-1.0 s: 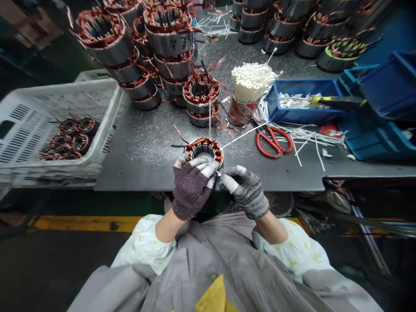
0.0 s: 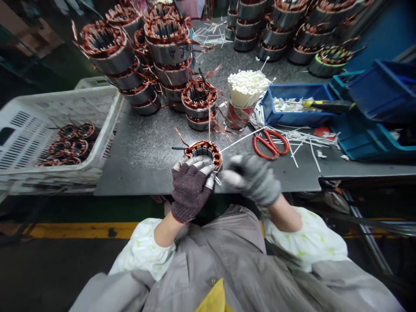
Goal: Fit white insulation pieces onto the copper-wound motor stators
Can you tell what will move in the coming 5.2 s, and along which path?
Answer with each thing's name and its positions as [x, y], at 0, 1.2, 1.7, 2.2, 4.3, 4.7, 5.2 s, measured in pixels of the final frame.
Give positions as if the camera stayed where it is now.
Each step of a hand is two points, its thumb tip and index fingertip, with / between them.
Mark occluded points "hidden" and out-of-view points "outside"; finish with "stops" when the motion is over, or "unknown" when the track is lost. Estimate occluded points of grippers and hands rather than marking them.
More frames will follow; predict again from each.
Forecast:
copper-wound motor stator: [203, 159] [218, 169] [210, 165] [210, 164] [195, 165] [136, 146] [135, 144]
red-handled scissors: [268, 142] [268, 142] [273, 144] hidden hidden [253, 141] [260, 144]
thin white plastic strip: [217, 179] [258, 170] [256, 177] [244, 156] hidden hidden hidden
left hand: [211, 175]/[215, 167] [220, 186]/[223, 181] [229, 176]/[223, 171] [210, 177]/[210, 171] [204, 182]/[199, 169] [154, 145]/[149, 138] [210, 100]/[203, 99]
right hand: [226, 164]/[225, 167] [270, 131]/[263, 138] [273, 149]/[272, 137] unknown

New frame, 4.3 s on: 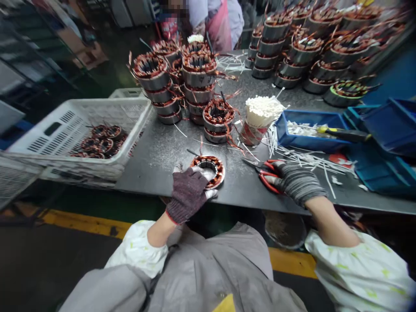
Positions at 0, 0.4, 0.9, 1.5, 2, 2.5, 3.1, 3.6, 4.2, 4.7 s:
copper-wound motor stator: [207, 172] [159, 149] stops
copper-wound motor stator: [218, 116] [218, 116] [221, 114] [213, 169] [212, 169] [213, 170] [215, 168] stops
thin white plastic strip: hidden hidden hidden hidden hidden hidden hidden [294, 120] [234, 194] [228, 181]
left hand: [214, 189]/[211, 176] [174, 150]/[171, 143] [229, 117]/[223, 115] [219, 187]/[219, 176] [204, 180]/[211, 172] [202, 202]/[206, 195] [213, 183]/[221, 176] [217, 184]/[223, 175] [219, 184]/[222, 176] [223, 177]/[224, 171]

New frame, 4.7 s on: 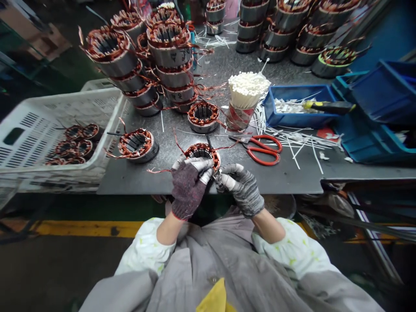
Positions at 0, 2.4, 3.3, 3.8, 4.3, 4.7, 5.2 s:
copper-wound motor stator: [202, 160] [202, 163] [209, 168] [206, 166] stops
thin white plastic strip: [215, 173] hidden [238, 142] [239, 150] [236, 147] [239, 144] [238, 143]
thin white plastic strip: hidden hidden hidden hidden hidden [223, 190] [217, 179]
left hand: [210, 170]/[210, 164] [208, 181]/[208, 175] [214, 189]/[218, 186] [209, 185]/[217, 178] [210, 180]/[218, 171] [207, 179]/[213, 172] [212, 178]/[216, 172]

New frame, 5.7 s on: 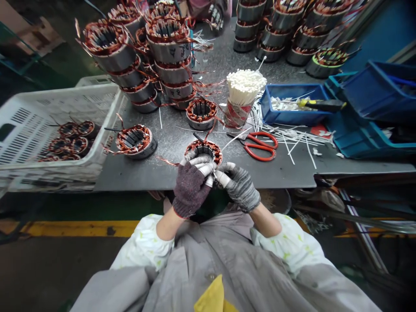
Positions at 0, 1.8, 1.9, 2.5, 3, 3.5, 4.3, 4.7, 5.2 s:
copper-wound motor stator: [203, 157] [203, 157] [202, 157] [203, 157] [208, 160] [212, 164] [208, 162] [201, 161] [199, 158]
thin white plastic strip: [235, 138] [234, 141] [233, 140] [233, 141] [217, 138] [218, 140] [204, 136] [208, 126] [205, 121]
thin white plastic strip: [216, 172] [223, 182] [219, 177] [222, 175] [236, 161] [248, 150] [236, 134] [223, 132] [219, 128]
left hand: [211, 175]/[215, 167] [213, 173]/[215, 167] [213, 173]/[214, 167] [215, 176]/[219, 167] [217, 180]/[218, 174] [196, 178]/[205, 170] [198, 177]/[207, 175] [204, 179]/[210, 171] [204, 174]/[210, 167]

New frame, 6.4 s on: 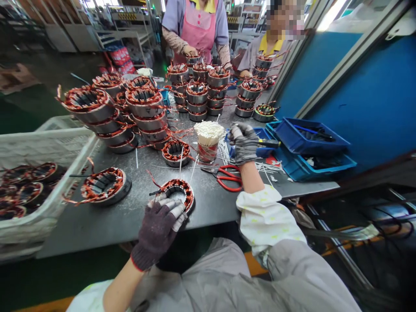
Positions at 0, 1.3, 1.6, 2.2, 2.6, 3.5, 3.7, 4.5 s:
copper-wound motor stator: [176, 198] [177, 197] [177, 197] [177, 197] [175, 197] [174, 197] [174, 195] [185, 200]
thin white plastic strip: [194, 167] [196, 165] [196, 165] [196, 165] [195, 167] [198, 167] [198, 166] [204, 168]
thin white plastic strip: [229, 133] [194, 219] [195, 223] [191, 219] [188, 213] [190, 212] [185, 205] [217, 187]
right hand: [231, 122]/[232, 125] [209, 241]/[201, 246] [210, 240]/[204, 246] [203, 230]/[195, 235] [192, 213]/[196, 212] [196, 205]/[195, 212] [192, 206]/[188, 212] [217, 171]/[231, 174]

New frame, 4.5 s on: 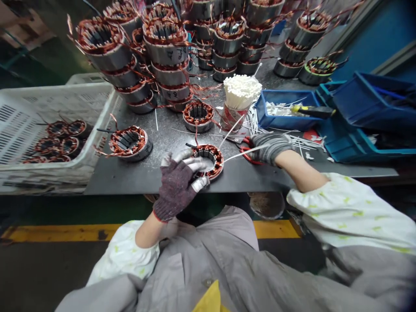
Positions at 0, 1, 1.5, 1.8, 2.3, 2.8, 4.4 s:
copper-wound motor stator: [206, 163] [203, 160] [201, 161] [201, 160] [199, 161] [196, 164] [114, 129]
copper-wound motor stator: [198, 116] [198, 116] [198, 116] [198, 116] [198, 116] [198, 116] [197, 150]
red-handled scissors: [249, 150] [240, 174] [245, 168] [241, 175] [245, 179] [249, 168] [262, 148]
thin white plastic strip: [244, 153] [203, 141] hidden hidden hidden hidden hidden
left hand: [205, 177]/[205, 170] [200, 174]/[199, 172] [198, 175]/[199, 171] [198, 176]/[201, 171] [194, 178]/[197, 168] [199, 183]/[205, 167] [196, 166]/[195, 155]
right hand: [241, 138]/[257, 143] [230, 177]/[237, 165] [233, 171]/[242, 160] [232, 181]/[238, 167] [234, 183]/[241, 172] [240, 167]/[252, 165] [234, 162]/[233, 154]

